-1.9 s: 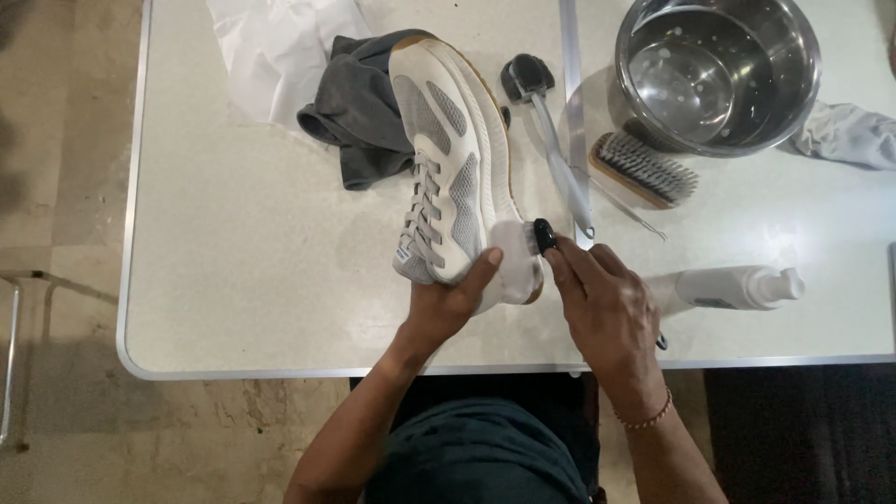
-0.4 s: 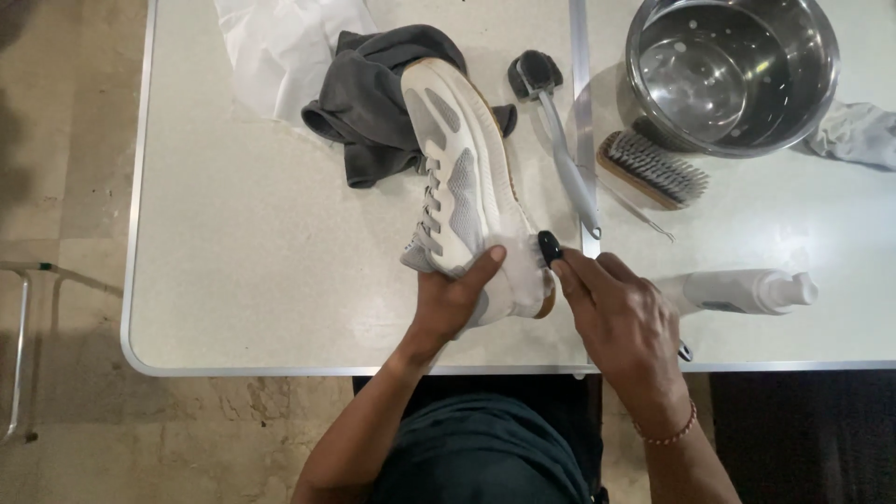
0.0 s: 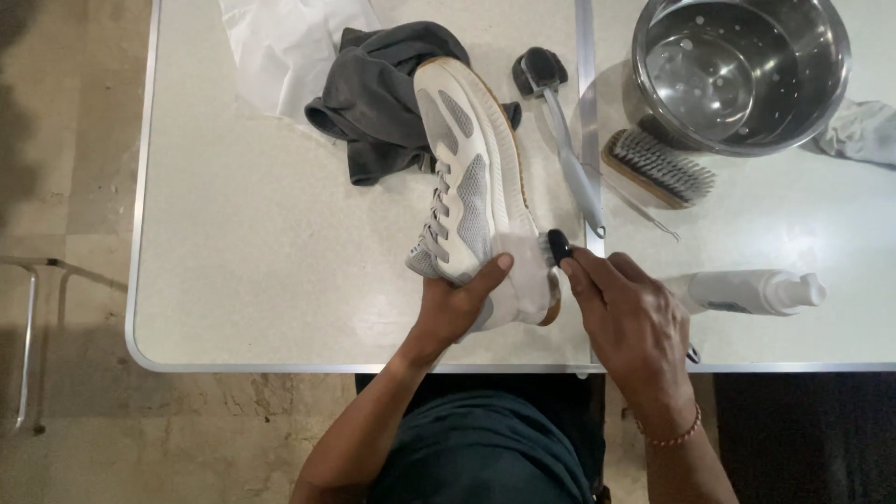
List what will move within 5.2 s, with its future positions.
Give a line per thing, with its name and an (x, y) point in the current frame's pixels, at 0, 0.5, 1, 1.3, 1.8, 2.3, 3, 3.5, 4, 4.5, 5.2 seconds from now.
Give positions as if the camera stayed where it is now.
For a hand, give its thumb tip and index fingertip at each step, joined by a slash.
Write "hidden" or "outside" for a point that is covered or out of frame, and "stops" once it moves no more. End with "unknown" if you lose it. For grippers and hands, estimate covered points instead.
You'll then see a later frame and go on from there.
white and grey sneaker: (479, 193) (473, 183) (474, 182) (479, 188) (481, 189) (467, 188) (471, 178) (457, 183) (466, 177) (480, 184) (480, 177)
small black long-handled brush: (560, 246) (555, 237) (560, 252) (561, 257) (554, 248) (553, 250) (558, 263) (551, 276) (546, 273) (540, 268) (534, 280)
left hand: (516, 263)/(476, 212) (508, 258)/(469, 203) (510, 260)/(470, 202) (511, 263)/(473, 205) (516, 262)/(487, 208) (499, 238)/(465, 197) (508, 244)/(469, 195) (502, 242)/(464, 191) (504, 268)/(494, 254) (492, 272)/(492, 217) (495, 264)/(491, 213)
right hand: (567, 260)/(572, 249) (559, 265)/(566, 250) (569, 271)/(570, 261) (573, 271)/(573, 262) (562, 268)/(569, 265) (559, 278)/(567, 262) (566, 285)/(577, 278) (574, 284)/(565, 269) (581, 263)/(577, 281) (550, 248)/(583, 262) (551, 253)/(582, 271)

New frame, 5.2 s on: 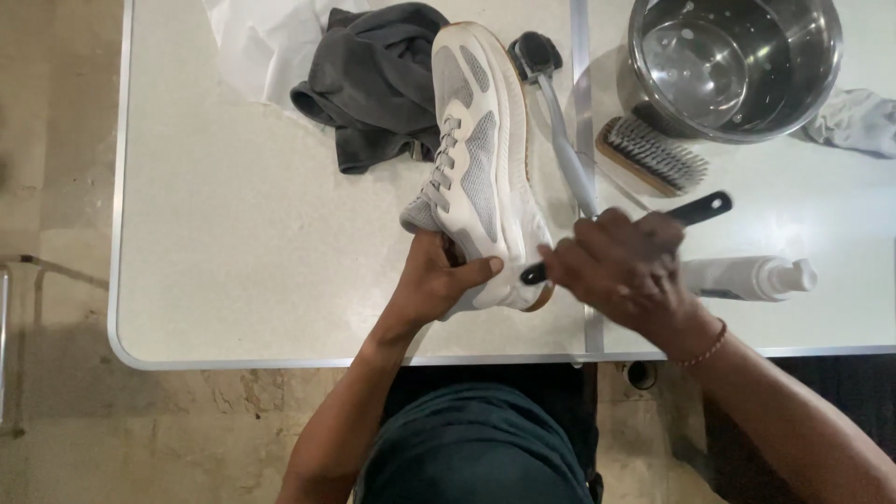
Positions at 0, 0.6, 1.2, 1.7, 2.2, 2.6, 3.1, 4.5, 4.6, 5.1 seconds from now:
small black long-handled brush: (535, 273) (549, 255) (557, 240) (549, 245) (542, 252) (545, 251) (550, 242) (562, 232) (546, 261) (562, 240)
left hand: (496, 257)/(490, 205) (500, 245)/(496, 204) (508, 241)/(503, 202) (508, 246)/(501, 200) (507, 247)/(498, 202) (508, 248)/(498, 199) (510, 245)/(501, 199) (509, 244)/(503, 201) (505, 242)/(501, 203) (504, 249)/(490, 203)
right hand: (551, 245)/(583, 263) (564, 224)/(598, 255) (568, 222)/(601, 246) (560, 228)/(590, 251) (561, 223)/(590, 254) (561, 224)/(591, 255) (564, 217)/(591, 243) (577, 213)/(604, 239) (569, 226)/(596, 256) (572, 220)/(602, 246)

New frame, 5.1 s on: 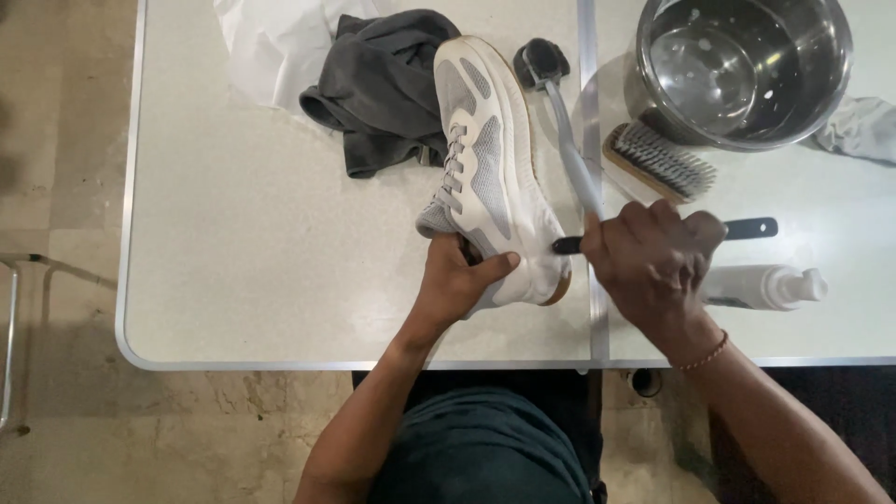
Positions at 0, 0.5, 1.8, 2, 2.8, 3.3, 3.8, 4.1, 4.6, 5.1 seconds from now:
small black long-handled brush: (568, 245) (571, 241) (563, 249) (560, 258) (570, 251) (572, 248) (567, 254) (563, 258) (562, 265) (578, 251)
left hand: (510, 254)/(497, 207) (506, 254)/(500, 220) (520, 246)/(512, 225) (518, 241)/(510, 220) (521, 246)/(514, 226) (521, 250)/(512, 223) (519, 247)/(513, 222) (520, 246)/(511, 219) (522, 246)/(513, 221) (527, 242)/(516, 224)

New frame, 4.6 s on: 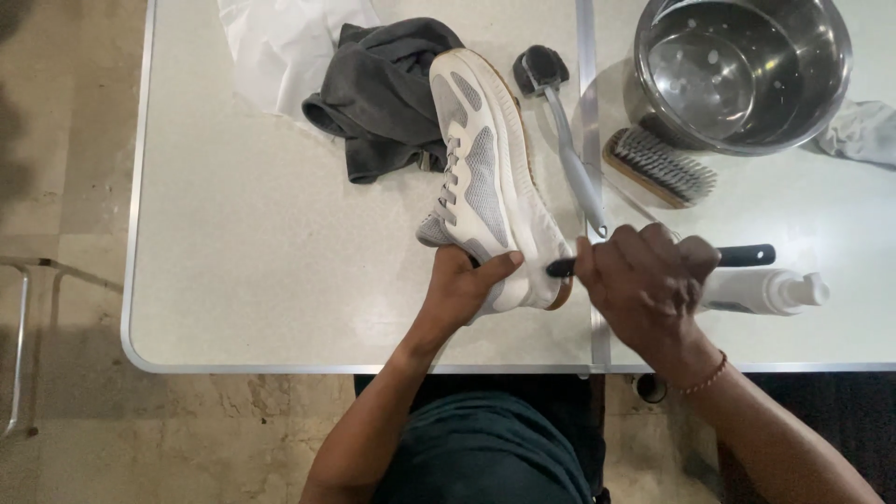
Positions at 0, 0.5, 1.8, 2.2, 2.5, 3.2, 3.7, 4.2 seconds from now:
white and grey sneaker: (486, 185) (489, 183) (489, 188) (468, 185) (446, 179) (469, 184) (453, 178) (451, 180)
small black long-handled brush: (561, 267) (578, 254) (586, 252) (547, 227) (571, 248) (577, 227) (583, 235) (584, 235)
left hand: (522, 249)/(513, 224) (526, 245)/(516, 227) (542, 255)/(518, 223) (549, 263)/(524, 230) (524, 256)/(497, 227) (531, 256)/(506, 228) (518, 248)/(492, 223) (519, 246)/(491, 221)
right hand: (577, 239)/(607, 267) (591, 231)/(619, 262) (606, 223)/(627, 257) (563, 217)/(588, 243) (586, 238)/(602, 265) (589, 241)/(598, 236) (590, 250)/(592, 248) (596, 246)/(592, 245)

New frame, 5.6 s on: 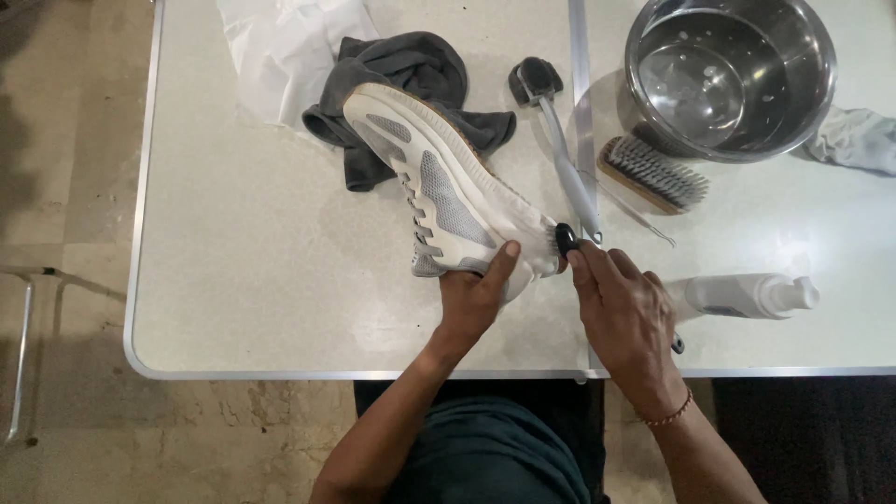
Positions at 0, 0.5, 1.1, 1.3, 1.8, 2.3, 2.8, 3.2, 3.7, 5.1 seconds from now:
white and grey sneaker: (448, 190) (443, 185) (445, 181) (438, 177) (437, 182) (435, 177) (434, 189) (435, 190) (440, 182) (434, 181)
small black long-handled brush: (567, 239) (556, 243) (556, 231) (559, 248) (553, 240) (566, 235) (566, 253) (567, 247) (570, 248) (546, 262)
left hand: (515, 246)/(487, 220) (512, 245)/(481, 218) (517, 244)/(485, 212) (510, 242)/(477, 213) (508, 243)/(478, 214) (501, 237)/(465, 205) (509, 251)/(479, 219) (527, 266)/(503, 235) (522, 260)/(502, 230) (516, 268)/(493, 229)
right hand: (569, 256)/(578, 241) (558, 262)/(567, 245) (563, 253)/(572, 235) (564, 267)/(572, 251) (559, 261)/(566, 246) (573, 260)/(578, 247) (570, 271)/(576, 258) (571, 268)/(577, 254) (572, 271)/(581, 255) (572, 251)/(584, 259)

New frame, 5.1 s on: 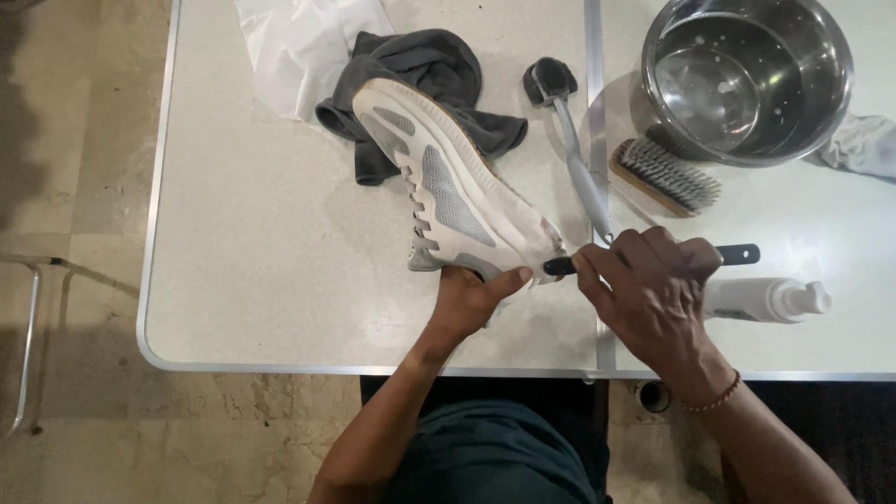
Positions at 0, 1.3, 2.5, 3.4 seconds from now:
white and grey sneaker: (451, 185) (457, 192) (467, 199) (475, 203)
small black long-handled brush: (560, 266) (560, 255) (570, 255) (585, 284)
left hand: (530, 271)/(507, 233) (551, 258)/(527, 253) (563, 268)/(537, 267) (557, 278)/(545, 266)
right hand: (587, 256)/(598, 264) (557, 268)/(577, 256) (563, 276)/(589, 286) (577, 305)/(599, 309)

